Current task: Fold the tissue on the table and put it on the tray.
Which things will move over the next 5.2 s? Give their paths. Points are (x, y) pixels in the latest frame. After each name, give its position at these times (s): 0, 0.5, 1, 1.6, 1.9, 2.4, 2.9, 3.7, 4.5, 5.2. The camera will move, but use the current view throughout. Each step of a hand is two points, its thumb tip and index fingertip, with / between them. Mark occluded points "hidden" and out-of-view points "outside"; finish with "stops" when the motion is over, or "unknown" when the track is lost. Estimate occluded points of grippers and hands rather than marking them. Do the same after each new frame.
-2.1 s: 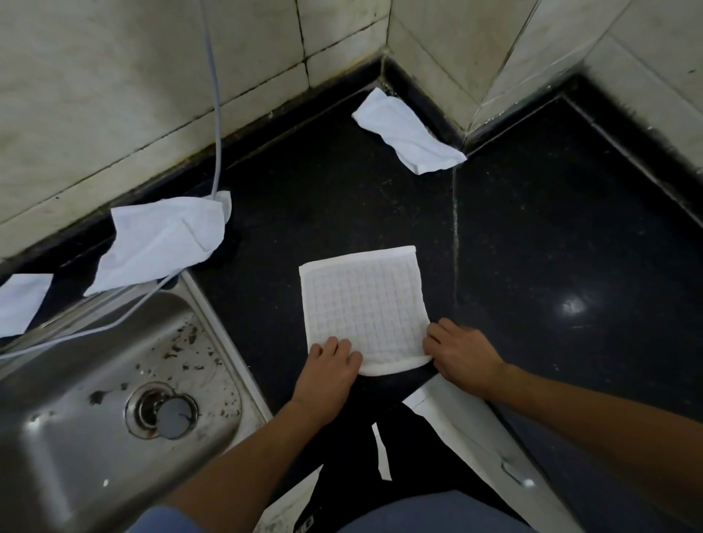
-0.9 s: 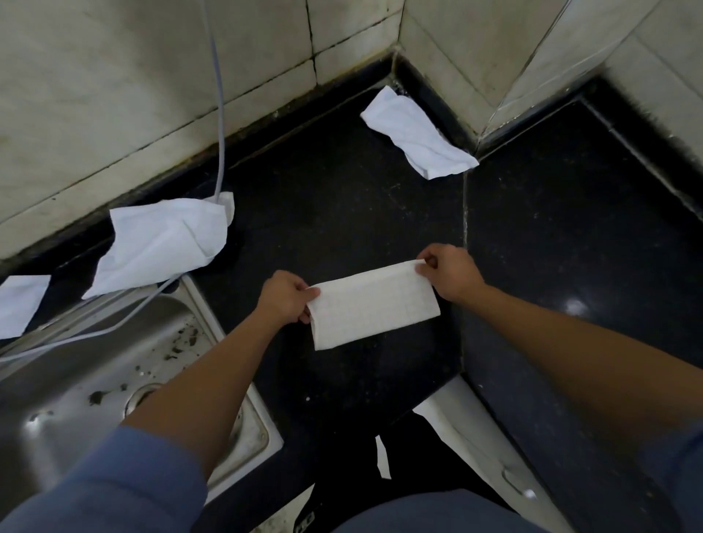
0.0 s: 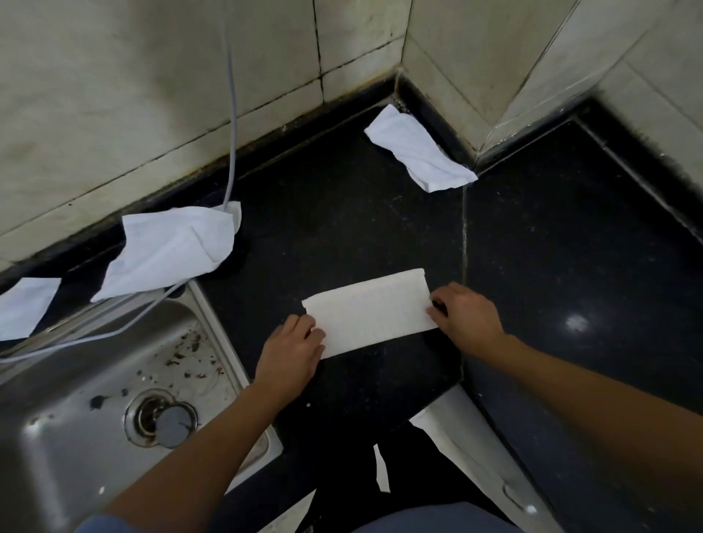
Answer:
white checked tissue: (370, 312) (372, 314) (329, 325) (334, 322) (340, 319) (338, 322) (344, 329) outside outside hidden
left hand: (317, 354)/(317, 342) (326, 344)/(329, 310) (275, 354)/(272, 334) (325, 342)/(326, 306) (324, 347)/(321, 309) (293, 381)/(287, 355) (272, 353)/(268, 341) outside/(632, 519) outside unknown
right hand: (429, 304)/(434, 300) (414, 299)/(419, 296) (324, 318)/(329, 305) (356, 323)/(349, 291) (382, 338)/(376, 311) (334, 303)/(332, 281) (334, 312)/(339, 294) outside outside unknown

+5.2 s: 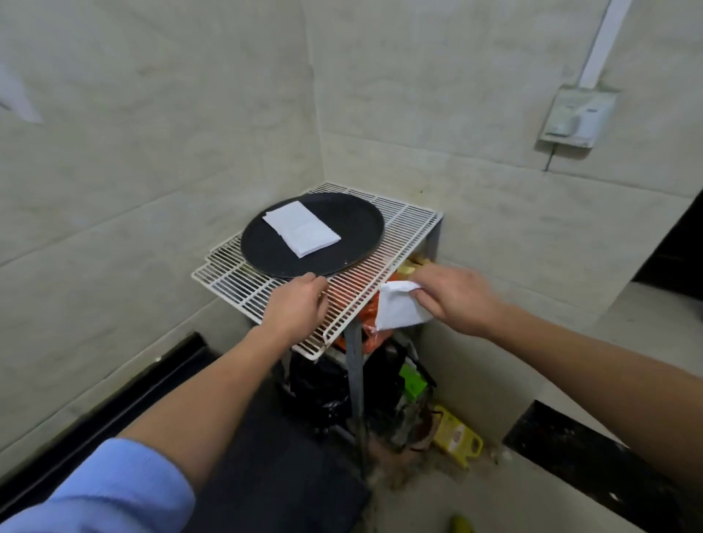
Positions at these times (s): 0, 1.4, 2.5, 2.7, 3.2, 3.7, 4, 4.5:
white checked tissue: (400, 306) (288, 211) (305, 203) hidden hidden hidden hidden hidden
left hand: (327, 294)/(325, 293) (282, 231)/(277, 222) (180, 408)/(172, 411) outside unknown
right hand: (413, 289)/(410, 284) (279, 201)/(276, 200) (186, 326)/(180, 327) (92, 522)/(90, 514) unknown

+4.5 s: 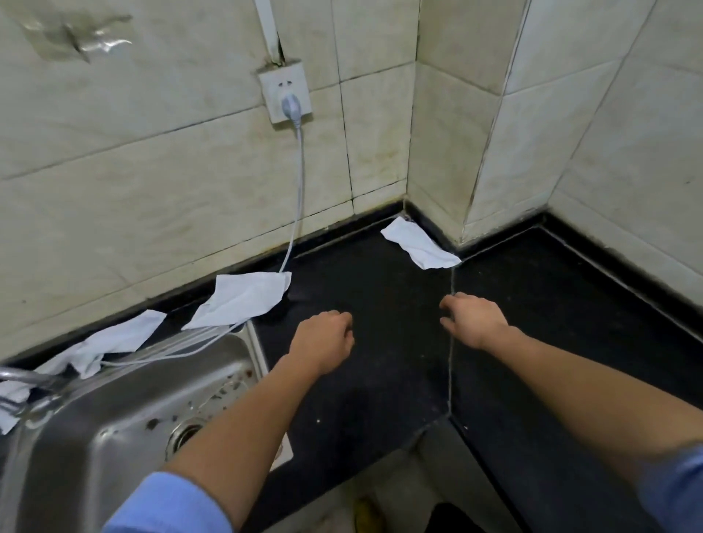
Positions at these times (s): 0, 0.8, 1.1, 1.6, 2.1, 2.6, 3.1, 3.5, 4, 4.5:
white checked tissue: (420, 244) (411, 248) (382, 291) (369, 342) (382, 339) (413, 322) (399, 325) (393, 345) (391, 337) (398, 352)
left hand: (351, 329)/(348, 327) (334, 308)/(331, 310) (316, 308)/(316, 309) (318, 347)/(318, 349) (331, 318)/(329, 323) (383, 342)/(386, 333) (361, 359)/(363, 353) (367, 340)/(368, 325) (382, 368)/(382, 365) (361, 391)/(365, 390)
right hand: (441, 318)/(442, 306) (417, 266)/(414, 265) (375, 302)/(373, 299) (366, 327)/(371, 329) (397, 298)/(397, 291) (436, 308)/(436, 302) (434, 358)/(431, 353) (419, 327)/(410, 315) (454, 392)/(441, 372) (452, 384)/(449, 381)

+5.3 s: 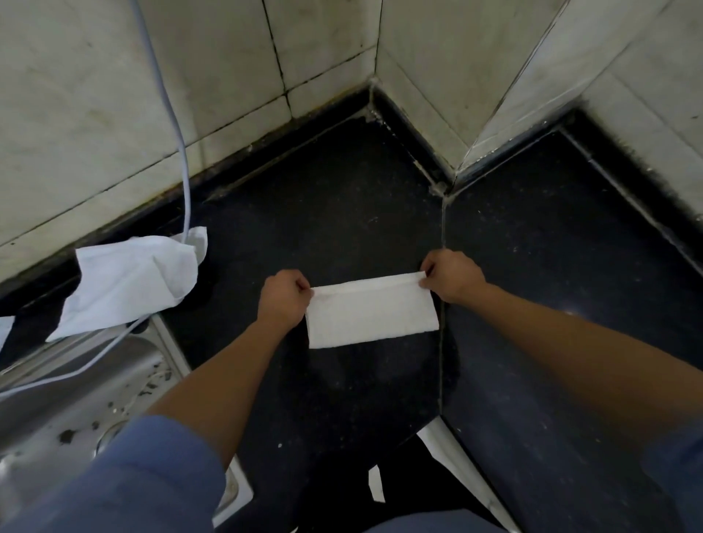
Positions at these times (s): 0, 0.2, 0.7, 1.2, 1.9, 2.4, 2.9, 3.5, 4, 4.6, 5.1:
white checked tissue: (370, 311) (371, 311) (367, 313) (371, 312) (325, 321) (329, 317) (334, 317) (338, 338) outside outside hidden
left hand: (309, 291)/(308, 292) (306, 289)/(302, 281) (315, 340)/(308, 341) (324, 335)/(326, 301) (260, 348)/(254, 328) (314, 335)/(316, 293) (292, 345)/(284, 310) (241, 366)/(237, 338) (395, 429)/(405, 396) outside outside
right hand: (422, 281)/(422, 273) (423, 274)/(423, 260) (433, 328)/(434, 329) (418, 296)/(424, 294) (304, 313)/(314, 315) (355, 333)/(362, 294) (334, 294)/(336, 268) (329, 315)/(342, 312) (526, 491)/(536, 468) outside unknown

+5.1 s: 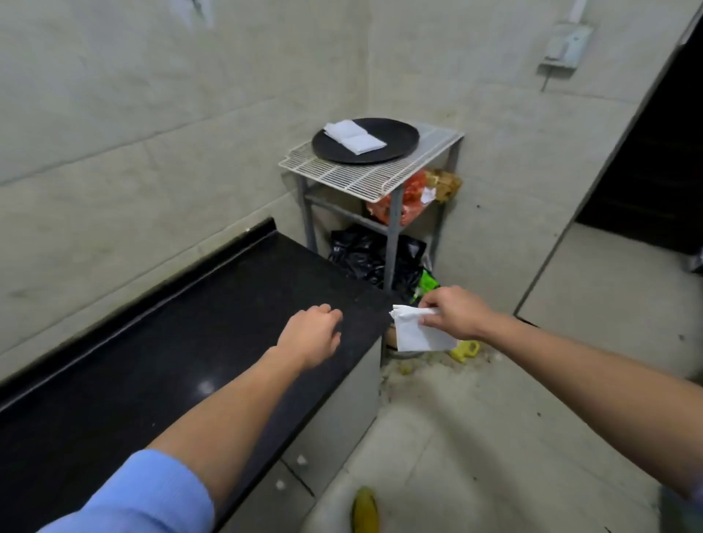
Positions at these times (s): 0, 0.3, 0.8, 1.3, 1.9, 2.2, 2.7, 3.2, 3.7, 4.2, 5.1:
white checked tissue: (420, 330) (448, 241) (434, 140) (392, 96) (374, 119) (372, 127) (372, 126) (381, 121) hidden hidden hidden
left hand: (341, 329)/(338, 318) (382, 237)/(381, 232) (386, 163)/(382, 161) (365, 143)/(360, 141) (351, 145)/(347, 144) (355, 132)/(349, 133) (361, 145)/(352, 140) (328, 167)/(317, 165) (248, 385)/(239, 398) outside unknown
right hand: (418, 320)/(420, 314) (452, 237)/(456, 236) (432, 136)/(433, 135) (384, 97)/(382, 97) (362, 121)/(362, 122) (358, 130)/(356, 130) (369, 139)/(359, 132) (342, 136)/(336, 139) (255, 312)/(237, 314) outside unknown

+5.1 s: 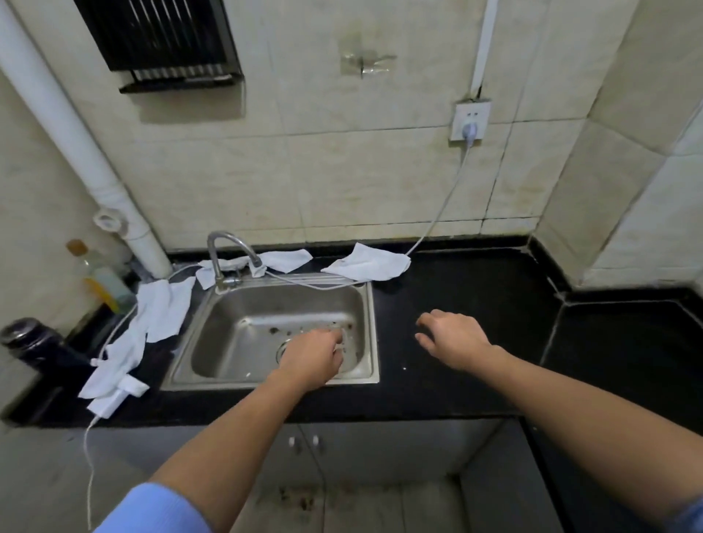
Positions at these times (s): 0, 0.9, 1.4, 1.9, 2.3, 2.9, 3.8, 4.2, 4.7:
white checked tissue: (372, 263) (371, 260) (375, 256) (440, 308) (448, 329) (455, 331) (449, 334) (473, 331) (458, 336)
left hand: (339, 348)/(337, 344) (317, 297)/(316, 297) (325, 285)/(323, 287) (377, 307)/(379, 308) (409, 338)/(406, 339) (422, 313)/(418, 314) (415, 335)/(410, 335) (449, 331)/(452, 322) (410, 346)/(417, 343)
right hand: (416, 332)/(419, 322) (364, 274)/(370, 264) (384, 244)/(381, 246) (453, 304)/(447, 305) (463, 342)/(461, 339) (480, 346)/(484, 346) (465, 323)/(470, 327) (504, 340)/(516, 335) (497, 369)/(504, 366)

